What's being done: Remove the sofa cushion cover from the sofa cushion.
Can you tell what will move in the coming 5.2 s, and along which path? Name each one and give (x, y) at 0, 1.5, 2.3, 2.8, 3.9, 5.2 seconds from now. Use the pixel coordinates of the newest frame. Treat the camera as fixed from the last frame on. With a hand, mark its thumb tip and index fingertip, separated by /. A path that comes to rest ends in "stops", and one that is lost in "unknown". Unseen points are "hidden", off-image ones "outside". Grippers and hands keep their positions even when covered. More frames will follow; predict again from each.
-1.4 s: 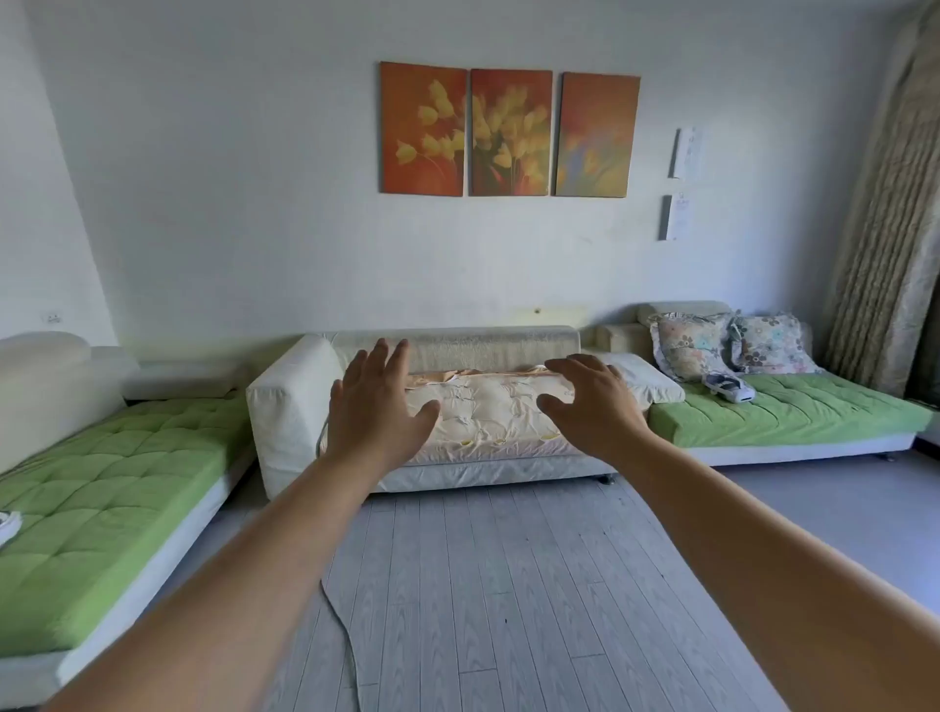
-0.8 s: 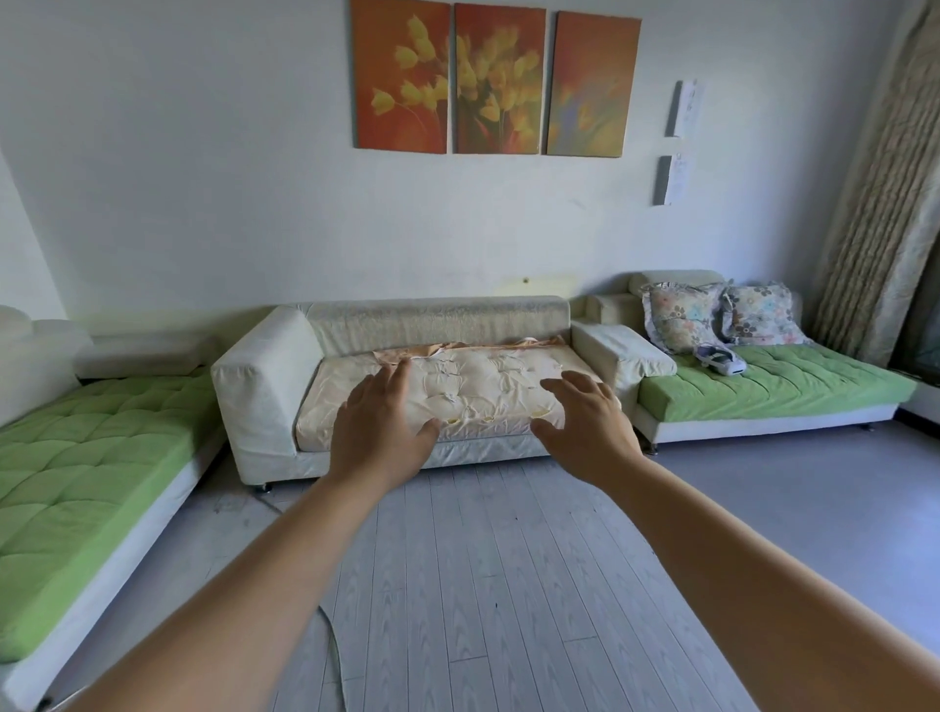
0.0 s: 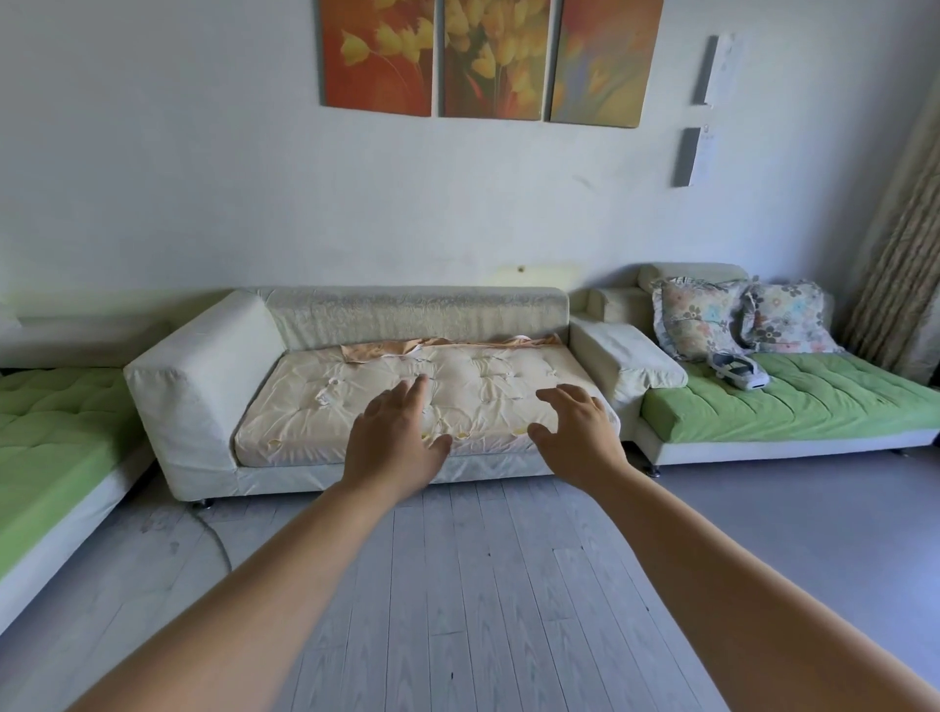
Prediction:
cream tufted sofa cushion: (441, 396) (441, 396) (441, 396) (441, 396) (441, 396) (456, 413)
green and orange cushion cover: (433, 345) (433, 345) (433, 345) (433, 345) (433, 345) (452, 362)
left hand: (451, 426)/(421, 360) (517, 292)/(506, 278) (481, 271)/(473, 266) (474, 276)/(467, 272) (456, 329)/(450, 326) (448, 361)/(439, 360)
right hand: (531, 417)/(538, 383) (546, 290)/(546, 284) (503, 275)/(504, 272) (490, 280)/(490, 278) (476, 329)/(476, 329) (464, 360)/(468, 359)

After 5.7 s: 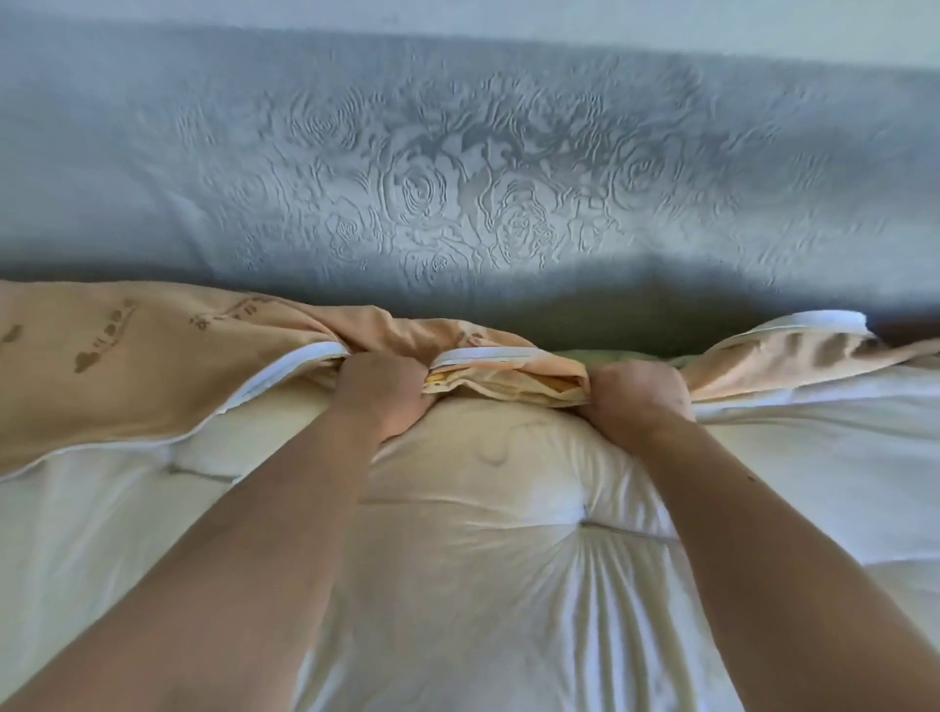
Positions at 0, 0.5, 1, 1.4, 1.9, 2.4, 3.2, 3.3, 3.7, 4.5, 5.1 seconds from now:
cream tufted sofa cushion: (470, 573) outside hidden hidden hidden hidden hidden hidden hidden hidden hidden
green and orange cushion cover: (470, 357) (402, 285) hidden hidden hidden hidden hidden hidden hidden hidden hidden
left hand: (447, 378)/(416, 378) (350, 443)/(234, 350) unknown
right hand: (567, 376)/(578, 380) (723, 413)/(714, 387) unknown

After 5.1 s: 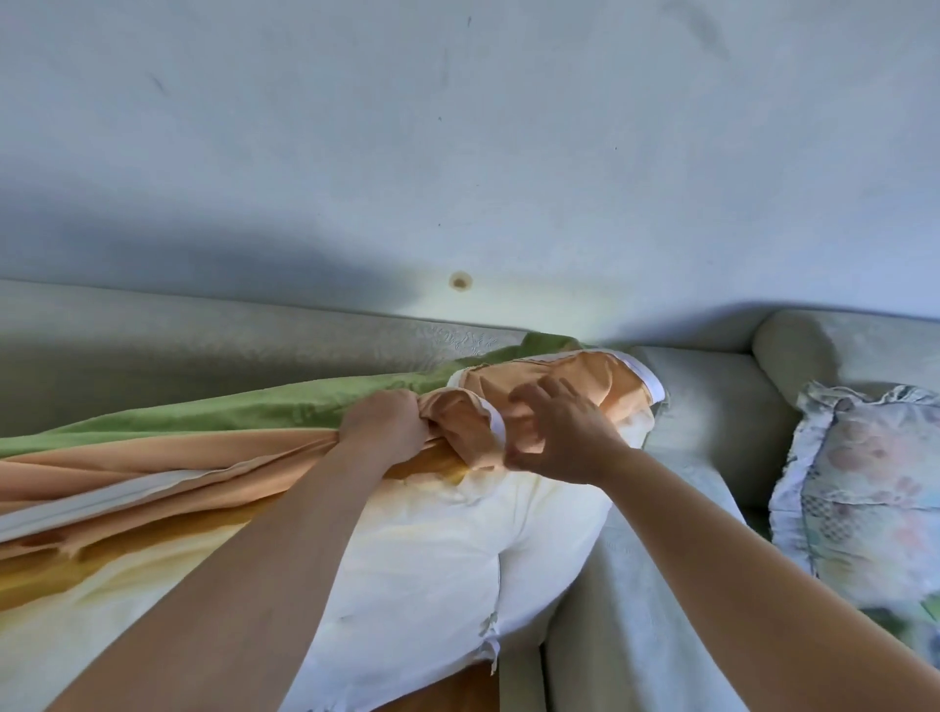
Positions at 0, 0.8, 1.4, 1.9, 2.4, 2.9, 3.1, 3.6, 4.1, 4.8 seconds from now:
cream tufted sofa cushion: (374, 565) (368, 609) (399, 603) (438, 584) (439, 576) (464, 546) (441, 553) (417, 569) (454, 573) (464, 527)
green and orange cushion cover: (308, 433) (394, 445) (434, 454) (444, 442) (441, 426) (470, 411) (458, 412) (443, 425) (415, 430) (480, 411)
left hand: (427, 412)/(413, 408) (600, 425)/(563, 385) (558, 396)/(546, 390) (635, 426)/(582, 380) (616, 465)/(599, 412) (649, 452)/(570, 396) (621, 400)/(558, 382) (592, 420)/(553, 426) (692, 432)/(682, 336) (594, 380)/(568, 364)
right hand: (501, 463)/(507, 397) (587, 366)/(588, 382) (625, 425)/(611, 377) (648, 384)/(626, 380) (619, 393)/(609, 374) (602, 399)/(608, 392) (598, 400)/(602, 388) (629, 381)/(616, 384) (608, 378)/(594, 374) (614, 406)/(645, 422)

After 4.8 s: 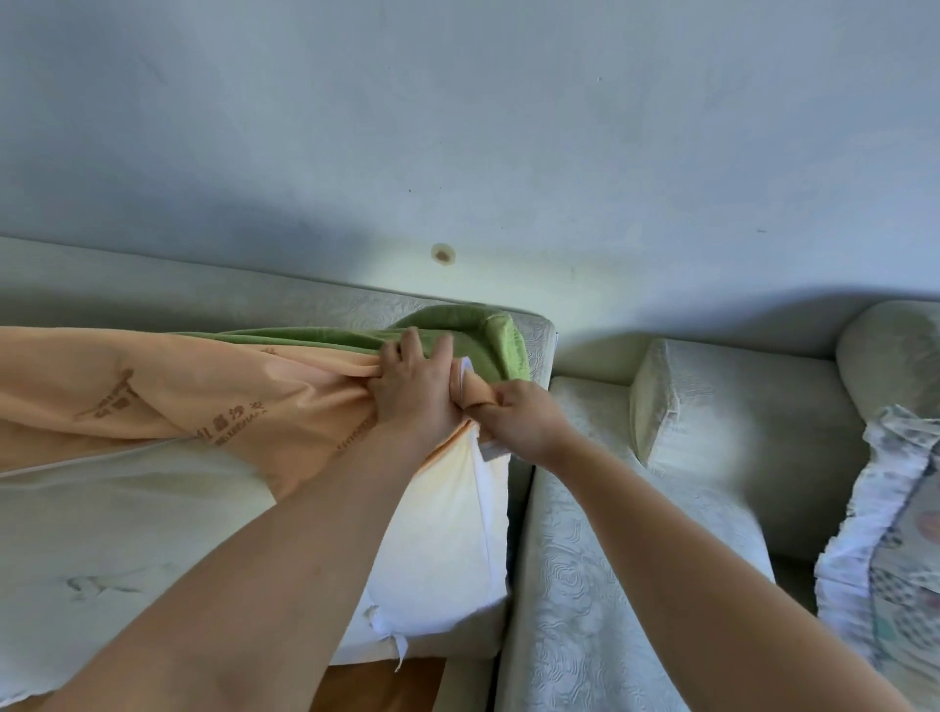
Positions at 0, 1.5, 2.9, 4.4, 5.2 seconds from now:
cream tufted sofa cushion: (184, 514) (166, 531) (98, 577) (94, 574) (107, 552)
green and orange cushion cover: (264, 389) (243, 408) (178, 414) (185, 417) (189, 406)
left hand: (466, 370)/(445, 348) (415, 467)/(417, 455) (319, 447)/(353, 506) (321, 495)/(331, 482) (334, 467)/(344, 466)
right hand: (469, 404)/(492, 429) (463, 476)/(452, 481) (384, 444)/(413, 455) (375, 421)/(402, 424) (386, 422)/(389, 428)

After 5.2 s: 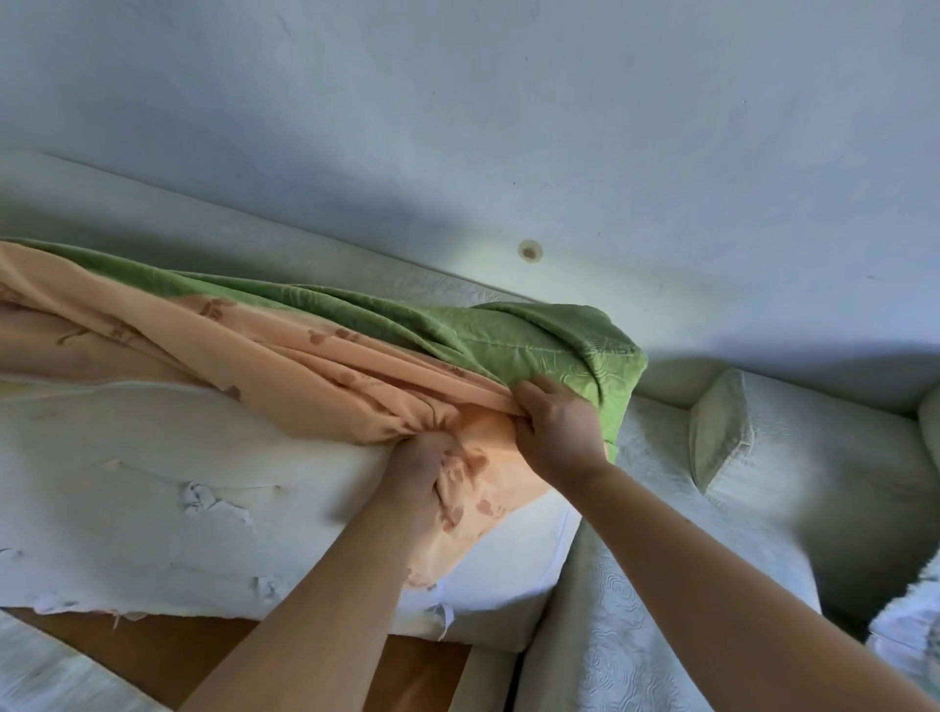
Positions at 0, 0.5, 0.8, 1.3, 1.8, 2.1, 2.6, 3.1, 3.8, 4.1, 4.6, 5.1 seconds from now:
cream tufted sofa cushion: (257, 492) (253, 484) (242, 477) (222, 465) (138, 445) (166, 445) (148, 461) (132, 464) (147, 471) (126, 477) (99, 474) (36, 454)
green and orange cushion cover: (338, 364) (333, 363) (325, 360) (308, 347) (288, 334) (283, 332) (272, 362) (256, 361) (273, 361) (256, 357) (243, 366) (257, 368)
left hand: (459, 446)/(472, 447) (436, 367)/(457, 380) (410, 438)/(407, 431) (362, 328)/(392, 341) (217, 306)/(283, 299) (331, 341)/(335, 348) (297, 418)/(299, 407) (282, 397)/(285, 389) (265, 372)/(289, 369) (289, 359)/(311, 368) (233, 385)/(261, 371) (233, 316)/(246, 370)
right hand: (525, 411)/(521, 416) (476, 391)/(495, 399) (460, 366)/(459, 350) (421, 346)/(426, 332) (415, 325)/(415, 329) (387, 329)/(413, 355) (345, 402)/(366, 422) (352, 443)/(365, 396) (387, 376)/(383, 390) (358, 394)/(363, 398) (342, 413)/(369, 420) (348, 454)/(362, 441)

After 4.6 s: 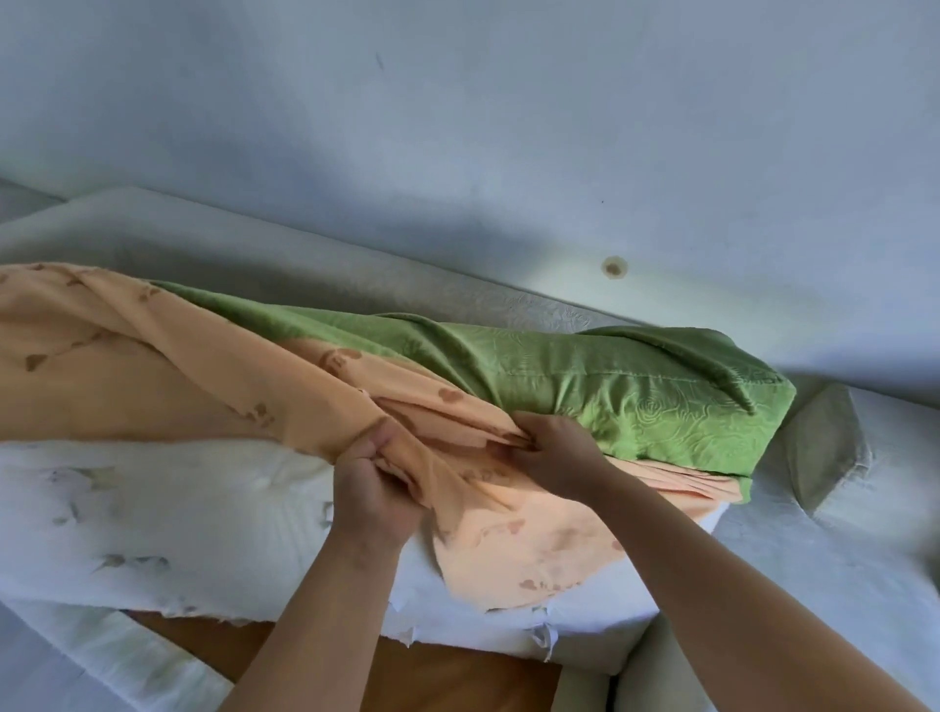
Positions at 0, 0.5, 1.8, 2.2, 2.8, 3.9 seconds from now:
cream tufted sofa cushion: (294, 499) (229, 477) (418, 504) (459, 525) (524, 523) (479, 571)
green and orange cushion cover: (404, 396) (405, 396) (491, 425) (507, 421) (554, 425) (517, 463)
left hand: (401, 415)/(420, 402) (390, 348)/(396, 398) (602, 461)/(608, 470) (600, 438)/(588, 450) (668, 462)/(699, 477) (656, 492)/(658, 551)
right hand: (491, 441)/(519, 449) (488, 479)/(501, 467) (668, 501)/(653, 492) (717, 468)/(698, 475) (693, 487)/(663, 504) (694, 548)/(682, 546)

